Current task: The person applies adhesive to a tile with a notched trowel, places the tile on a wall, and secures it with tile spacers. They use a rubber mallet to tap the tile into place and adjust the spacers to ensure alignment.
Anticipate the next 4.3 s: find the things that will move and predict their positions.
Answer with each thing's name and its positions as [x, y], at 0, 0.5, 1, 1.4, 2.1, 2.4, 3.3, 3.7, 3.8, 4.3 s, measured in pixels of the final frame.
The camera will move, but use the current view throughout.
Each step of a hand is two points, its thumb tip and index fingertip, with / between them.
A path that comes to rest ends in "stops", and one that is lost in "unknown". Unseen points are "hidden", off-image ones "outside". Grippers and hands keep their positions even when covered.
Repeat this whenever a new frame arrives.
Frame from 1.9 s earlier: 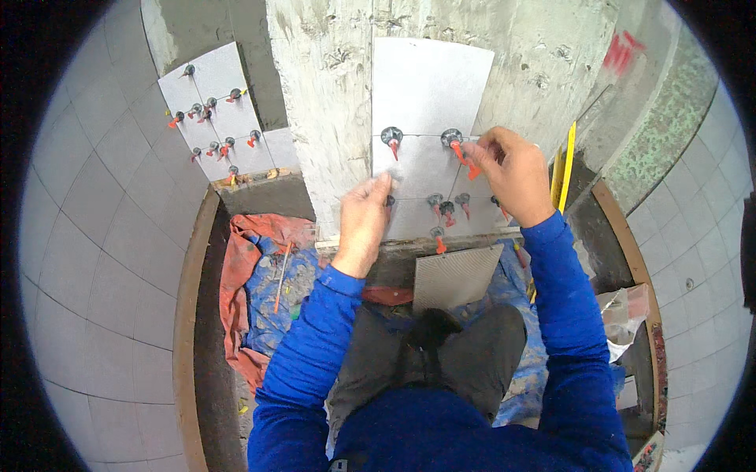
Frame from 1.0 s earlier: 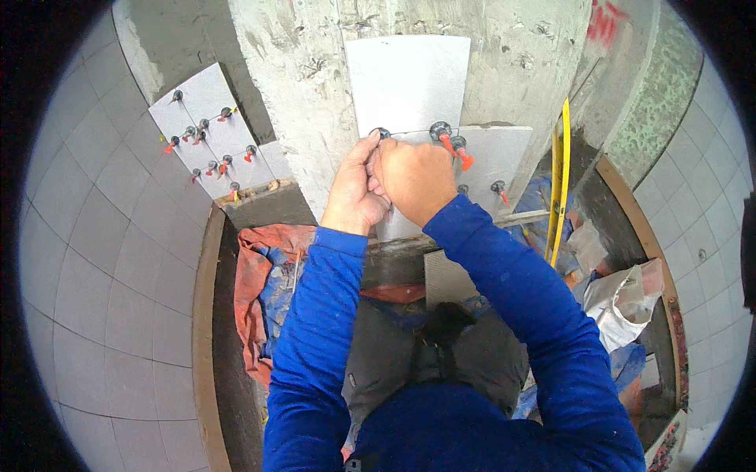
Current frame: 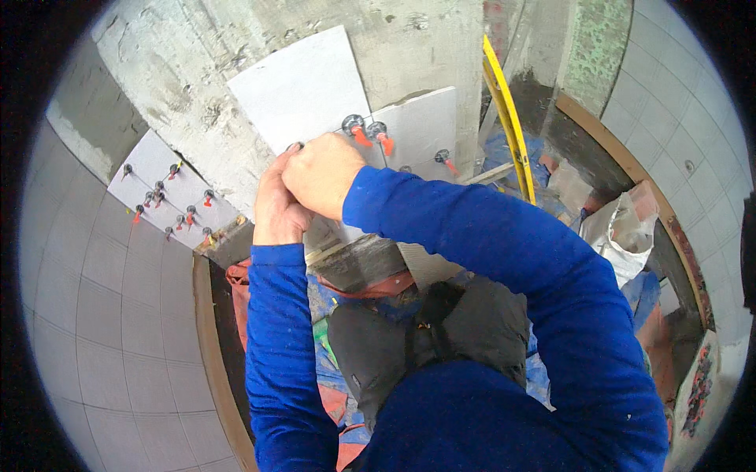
green rubber mallet: hidden [318, 341] [337, 350] [321, 344] [432, 292] [456, 232] [418, 117] [332, 196] [301, 214] [267, 206]
left hand: [292, 147]/[307, 147] [277, 298]/[283, 303] [351, 372]/[347, 376] [333, 373]/[338, 378] [309, 290]/[313, 290] [256, 134]/[243, 143] [251, 110]/[231, 129] [195, 155]/[204, 153] [180, 190]/[194, 181] [268, 214]/[262, 221]
right hand: [305, 185]/[308, 180] [383, 251]/[383, 239] [405, 324]/[403, 315] [385, 340]/[383, 332] [391, 315]/[385, 297] [427, 275]/[430, 264] [436, 186]/[428, 144] [364, 270]/[349, 211] [347, 272]/[329, 217] [305, 263]/[294, 217]

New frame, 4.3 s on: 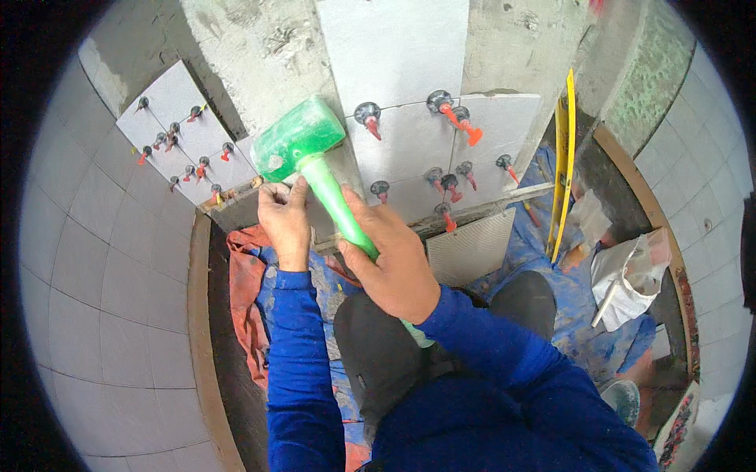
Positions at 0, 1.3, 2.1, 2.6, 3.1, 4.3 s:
green rubber mallet: [314, 169] [492, 133] [559, 250] [539, 272] [529, 273] [523, 255]
left hand: [299, 181]/[290, 187] [298, 182]/[283, 198] [237, 36]/[201, 20] [216, 50]/[172, 33] [227, 47]/[181, 35] [307, 54]/[278, 7]
right hand: [347, 246]/[346, 189] [490, 194]/[492, 152] [554, 260]/[548, 234] [543, 282]/[524, 252] [521, 292]/[518, 253] [524, 273]/[512, 241]

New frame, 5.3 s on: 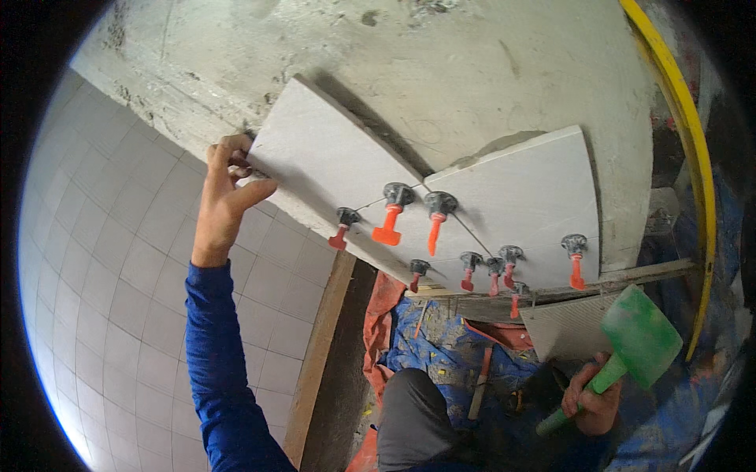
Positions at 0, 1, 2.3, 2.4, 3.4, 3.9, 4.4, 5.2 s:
green rubber mallet: [615, 368] [560, 247] [448, 253] [451, 249] [368, 140] [385, 129] [375, 135] [397, 175]
left hand: [273, 185]/[256, 145] [308, 148]/[276, 122] [298, 165]/[267, 131] [289, 166]/[261, 135] [297, 148]/[276, 135] [294, 146]/[273, 133] [295, 145]/[272, 131] [299, 142]/[277, 129]
right hand: [578, 399]/[596, 346] [525, 325]/[528, 294] [435, 324]/[459, 279] [434, 323]/[464, 268] [368, 165]/[389, 160] [396, 162]/[403, 164] [383, 165]/[400, 175] [385, 223]/[408, 174]

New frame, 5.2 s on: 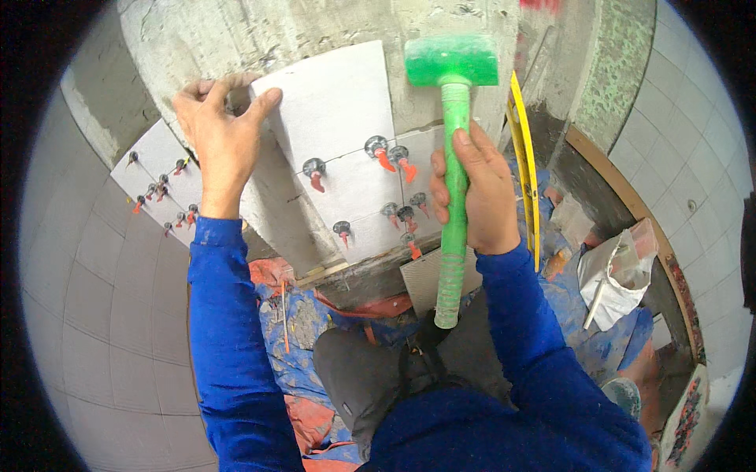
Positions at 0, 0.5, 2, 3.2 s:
green rubber mallet: [455, 116] [406, 188] [283, 211] [268, 248]
right hand: [457, 133]/[438, 120] [399, 233]/[404, 186] [309, 247]/[311, 216] [301, 278]/[300, 243]

